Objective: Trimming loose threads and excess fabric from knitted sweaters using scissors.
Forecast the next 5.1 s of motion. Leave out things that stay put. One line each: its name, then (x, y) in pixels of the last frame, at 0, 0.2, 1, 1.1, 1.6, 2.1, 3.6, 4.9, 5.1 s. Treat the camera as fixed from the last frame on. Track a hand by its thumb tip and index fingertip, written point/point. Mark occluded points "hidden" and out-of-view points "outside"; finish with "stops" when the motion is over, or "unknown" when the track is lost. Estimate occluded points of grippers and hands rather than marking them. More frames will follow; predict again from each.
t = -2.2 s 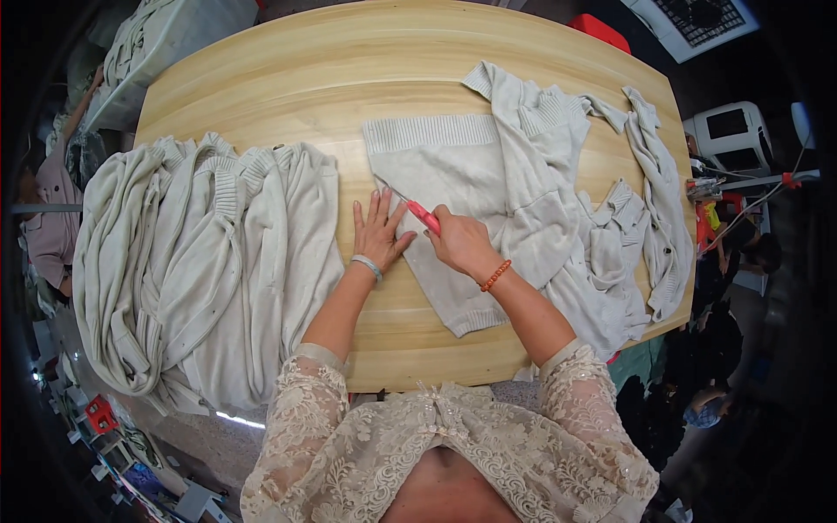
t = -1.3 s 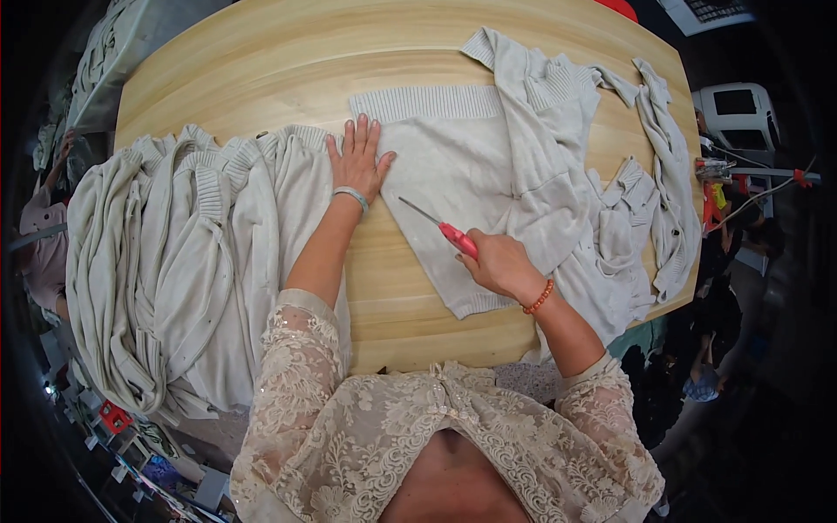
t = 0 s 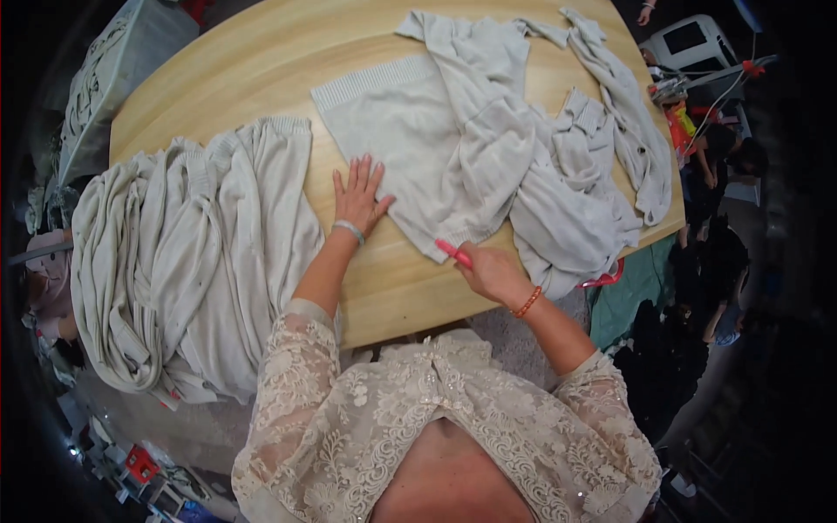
red-handled trimming tool with long metal tip: (450, 250) (475, 258) (491, 290) (494, 282) (531, 239) (486, 230) (419, 189) (451, 276) (498, 296)
light grey buttoned knit cardigan: (442, 141) (442, 141) (442, 141) (439, 137) (405, 122) (390, 124) (319, 169) (341, 136) (363, 146)
left hand: (391, 197)/(379, 163) (405, 217)/(396, 183) (433, 260)/(435, 235) (437, 257)/(435, 233) (296, 282)/(293, 284) (440, 162)/(413, 132) (238, 103)/(244, 108) (460, 125)/(457, 98) (459, 179)/(468, 144)
right hand: (460, 266)/(466, 258) (486, 274)/(490, 263) (505, 308)/(511, 299) (506, 301)/(510, 292) (534, 257)/(537, 250) (485, 251)/(489, 251) (408, 216)/(416, 214) (446, 297)/(449, 290) (508, 303)/(516, 292)

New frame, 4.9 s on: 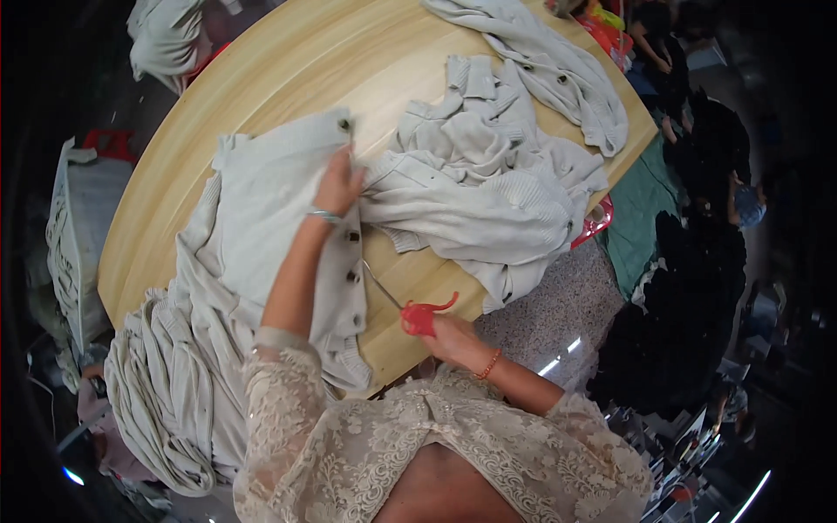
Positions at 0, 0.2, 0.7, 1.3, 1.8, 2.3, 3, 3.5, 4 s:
red-handled trimming tool with long metal tip: (413, 316) (471, 315) (445, 301) (429, 298) (435, 325) (451, 321) (453, 329) (444, 268) (430, 245)
light grey buttoned knit cardigan: (275, 222) (293, 225) (293, 235) (299, 233) (299, 235) (301, 240) (303, 255) (295, 235) (290, 230)
left hand: (360, 168)/(346, 142) (386, 218)/(375, 184) (377, 270)/(371, 240) (369, 251)/(375, 237) (377, 293)/(371, 276) (386, 317)/(376, 290) (392, 346)/(384, 324) (381, 219)/(374, 208) (371, 184)/(359, 171)
right hand: (414, 339)/(417, 329) (485, 318)/(489, 305) (456, 314)/(466, 298) (441, 315)/(450, 303) (458, 336)/(461, 326) (469, 333)/(473, 324) (475, 339)/(475, 327) (458, 289)/(465, 276) (444, 263)/(449, 250)

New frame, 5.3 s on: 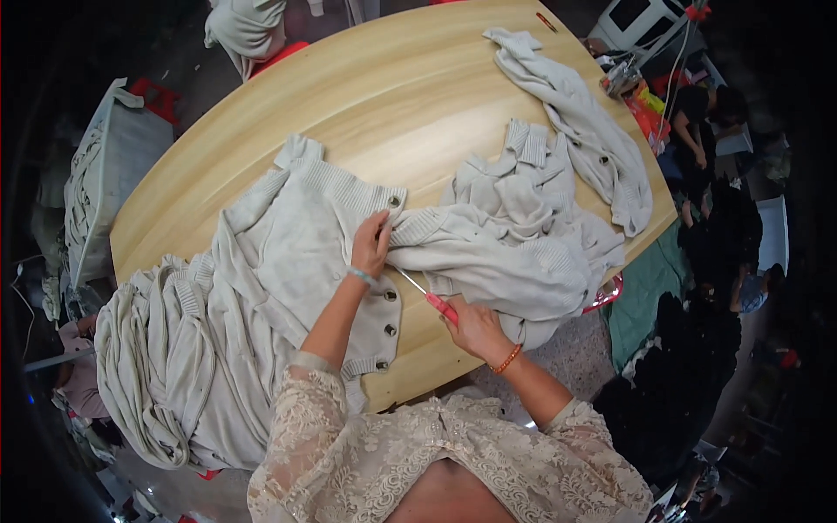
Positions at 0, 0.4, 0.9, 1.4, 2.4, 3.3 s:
red-handled trimming tool with long metal tip: (434, 299) (455, 309) (455, 320) (482, 314) (387, 329) (410, 293)
light grey buttoned knit cardigan: (314, 246) (324, 249) (318, 248) (339, 244) (338, 245) outside
left hand: (388, 232)/(387, 215) (381, 344)/(326, 335) (377, 325)/(363, 308) (444, 318)/(398, 295) (416, 351)/(378, 324) unknown
right hand: (449, 318)/(454, 307) (466, 324)/(466, 313) (469, 335)/(470, 324) (490, 331)/(491, 319) (411, 345)/(410, 329) (403, 317)/(410, 309)

